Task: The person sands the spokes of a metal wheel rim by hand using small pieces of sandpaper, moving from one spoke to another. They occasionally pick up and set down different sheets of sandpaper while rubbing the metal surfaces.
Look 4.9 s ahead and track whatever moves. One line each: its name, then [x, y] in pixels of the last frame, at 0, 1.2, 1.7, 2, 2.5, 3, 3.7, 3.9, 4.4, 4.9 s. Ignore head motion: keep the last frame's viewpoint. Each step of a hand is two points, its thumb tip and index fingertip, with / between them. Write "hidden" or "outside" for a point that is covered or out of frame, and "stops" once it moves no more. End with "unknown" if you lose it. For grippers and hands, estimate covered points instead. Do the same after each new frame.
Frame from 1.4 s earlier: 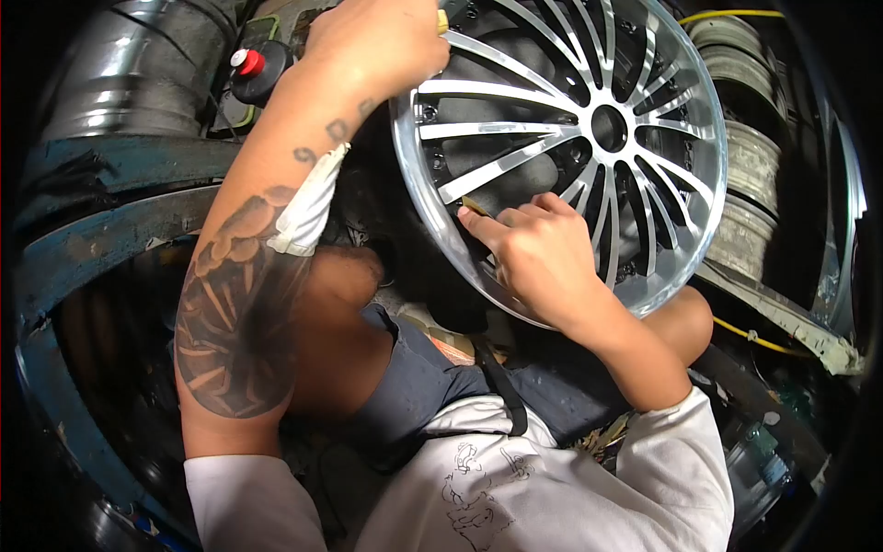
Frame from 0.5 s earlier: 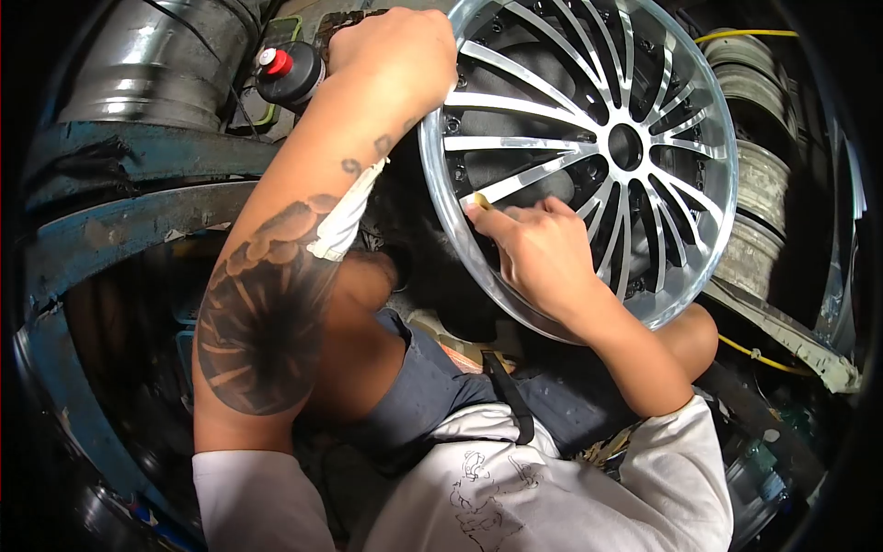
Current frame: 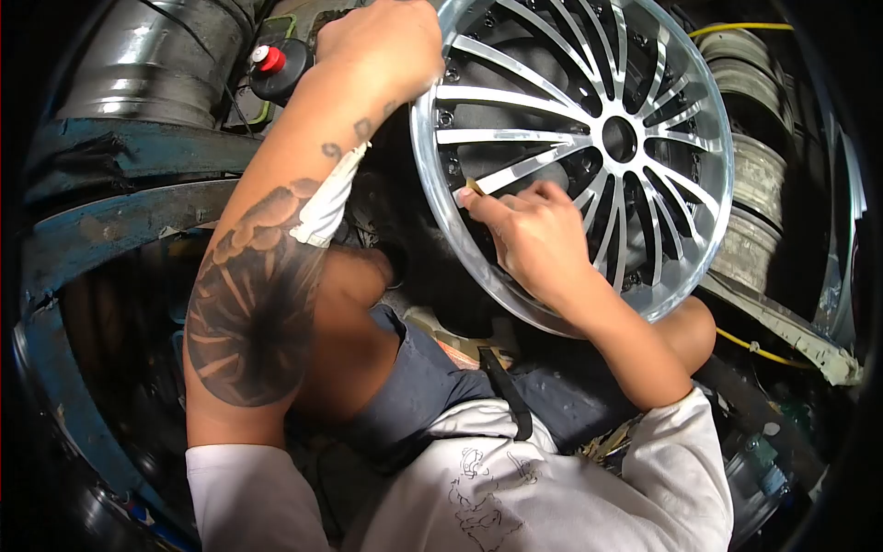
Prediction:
yellow and grey sandpaper piece: [473, 186] [513, 187] [481, 191] [478, 191] [476, 191] [499, 199] [483, 198] [484, 179] [487, 194] [492, 198]
left hand: [412, 61]/[412, 52] [422, 50]/[425, 30] [424, 51]/[410, 50] [423, 48]/[407, 49] [425, 47]/[411, 45] [428, 45]/[414, 45] [430, 38]/[413, 43] [429, 36]/[410, 43] [422, 31]/[406, 39] [424, 29]/[404, 34]
right hand: [501, 223]/[468, 198] [499, 225]/[512, 219] [483, 223]/[473, 203] [482, 218]/[473, 204] [491, 220]/[467, 205] [495, 230]/[482, 209] [489, 228]/[473, 216] [485, 216]/[476, 198] [498, 219]/[477, 200] [493, 230]/[481, 214]

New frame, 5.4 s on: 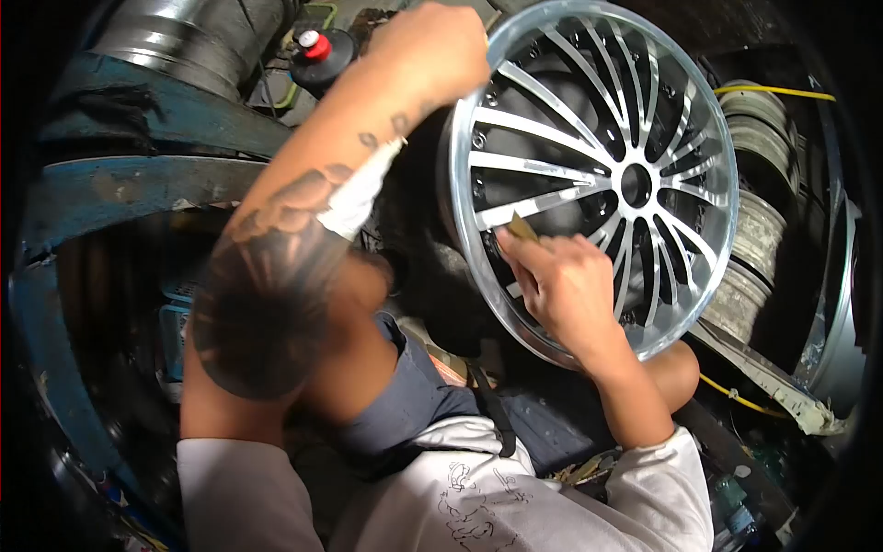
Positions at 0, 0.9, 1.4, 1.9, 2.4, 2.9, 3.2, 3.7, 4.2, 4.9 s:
yellow and grey sandpaper piece: [520, 226] [528, 225] [538, 225] [614, 194] [598, 214] [549, 224] [531, 227] [525, 225] [522, 223] [523, 248]
folded yellow sandpaper piece: hidden [483, 43] [484, 45] [548, 133] [574, 129] [532, 78] [534, 72] [499, 37] [494, 47] [488, 49]
left hand: [477, 62]/[457, 61] [478, 58]/[469, 46] [482, 63]/[479, 47] [556, 185]/[567, 167] [590, 188]/[584, 175] [547, 116]/[542, 98] [546, 105]/[544, 82] [507, 41]/[492, 29] [510, 64]/[498, 55] [510, 62]/[501, 53]
right hand: [513, 256]/[506, 235] [526, 256]/[520, 230] [540, 256]/[531, 235] [603, 205]/[595, 185] [611, 195]/[585, 193] [554, 243]/[557, 226] [548, 243]/[536, 220] [546, 249]/[528, 215] [542, 248]/[528, 213] [547, 261]/[528, 234]

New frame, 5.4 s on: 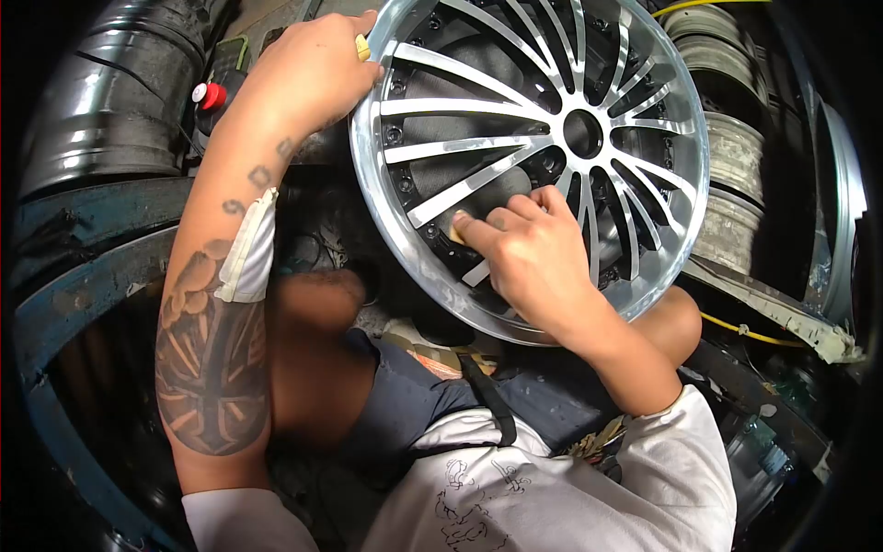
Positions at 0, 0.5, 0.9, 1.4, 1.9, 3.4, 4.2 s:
yellow and grey sandpaper piece: [457, 232] [443, 221] [439, 226] [467, 240] [444, 212] [505, 162] [536, 177]
folded yellow sandpaper piece: [363, 48] [361, 47] [367, 46] [343, 56] [359, 27] [369, 32] hidden
left hand: [391, 38]/[387, 33] [378, 66]/[378, 18] [379, 65]/[379, 14] [375, 58]/[373, 14] [382, 32]/[370, 12] [376, 51]/[377, 18] [686, 367]/[696, 343]
right hand: [489, 239]/[457, 212] [480, 235]/[454, 200] [475, 245]/[447, 207] [486, 265]/[487, 248] [483, 243]/[454, 202] [534, 195]/[512, 163] [532, 203]/[552, 201]

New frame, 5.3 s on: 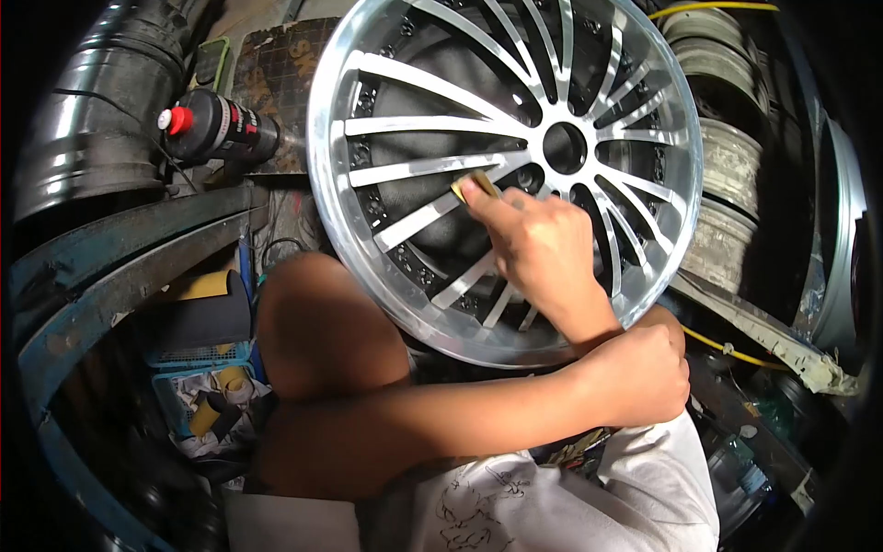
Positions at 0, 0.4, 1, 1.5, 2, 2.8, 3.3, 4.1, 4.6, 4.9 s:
yellow and grey sandpaper piece: [472, 185] [496, 191] [560, 225] [511, 249] [470, 188] [493, 178] [496, 172] [488, 182] [496, 173] [507, 200]
left hand: [656, 392]/[648, 384] [667, 393]/[661, 383] [593, 477]/[599, 472] [547, 427]/[550, 420] [646, 453]/[649, 456] [658, 406]/[649, 399] [678, 384]/[670, 378] [667, 388]/[660, 381] [685, 379]/[676, 372] [682, 370]/[675, 364]
right hand: [494, 217]/[466, 190] [508, 226]/[485, 196] [547, 265]/[541, 241] [535, 285]/[512, 258] [503, 236]/[471, 194] [515, 236]/[480, 198] [519, 235]/[481, 190] [518, 229]/[485, 195] [519, 211]/[486, 179] [526, 234]/[495, 202]

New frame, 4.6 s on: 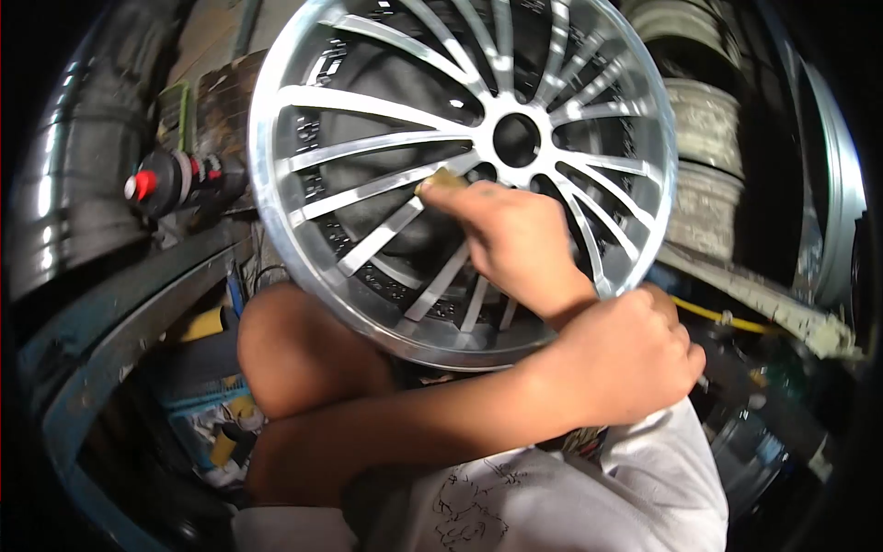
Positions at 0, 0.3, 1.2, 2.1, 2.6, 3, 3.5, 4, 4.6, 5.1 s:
yellow and grey sandpaper piece: [440, 184] [458, 207] [462, 209] [442, 204] [401, 177] [404, 175] [442, 202] [412, 177] [417, 174] [434, 201]
left hand: [668, 369]/[657, 363] [663, 361]/[654, 356] [652, 338]/[653, 319] [664, 350]/[655, 341] [680, 327]/[668, 317] [681, 340]/[669, 331] [684, 334]/[673, 328] [687, 316]/[675, 309] [681, 318]/[669, 313] [678, 323]/[668, 315]
right hand: [471, 217]/[430, 191] [483, 238]/[445, 212] [468, 233]/[473, 213] [467, 222]/[429, 194] [418, 209]/[395, 185] [414, 202]/[399, 183] [433, 233]/[444, 217] [415, 204]/[405, 180] [411, 203]/[407, 185] [446, 230]/[423, 204]

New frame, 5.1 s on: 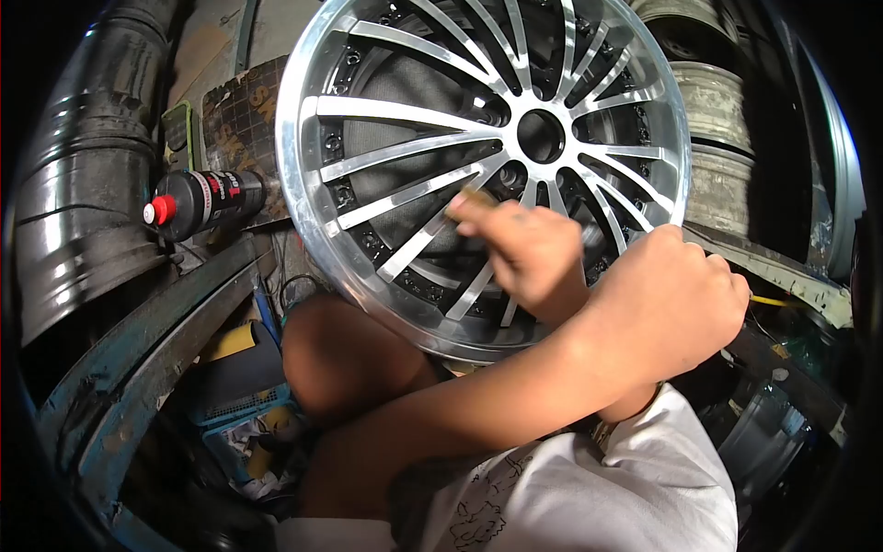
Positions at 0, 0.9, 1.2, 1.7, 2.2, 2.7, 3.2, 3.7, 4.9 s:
yellow and grey sandpaper piece: [470, 203] [466, 208] [463, 203] [453, 184] [589, 156] [577, 184] [442, 205] [441, 192] [645, 151]
folded yellow sandpaper piece: hidden hidden hidden hidden [558, 135] [493, 131] hidden hidden [626, 91]
left hand: [708, 306]/[699, 299] [713, 307]/[703, 302] [712, 306]/[704, 299] [701, 304]/[697, 298] [581, 136]/[602, 102] [530, 157]/[519, 150] [665, 352]/[664, 344] [694, 308]/[694, 301] [678, 101]/[635, 49]
right hand: [484, 230]/[461, 208] [494, 250]/[453, 216] [481, 230]/[457, 215] [461, 215]/[449, 197] [578, 183]/[569, 146] [590, 186]/[544, 166] [477, 222]/[448, 190] [480, 221]/[442, 179] [617, 206]/[669, 82]

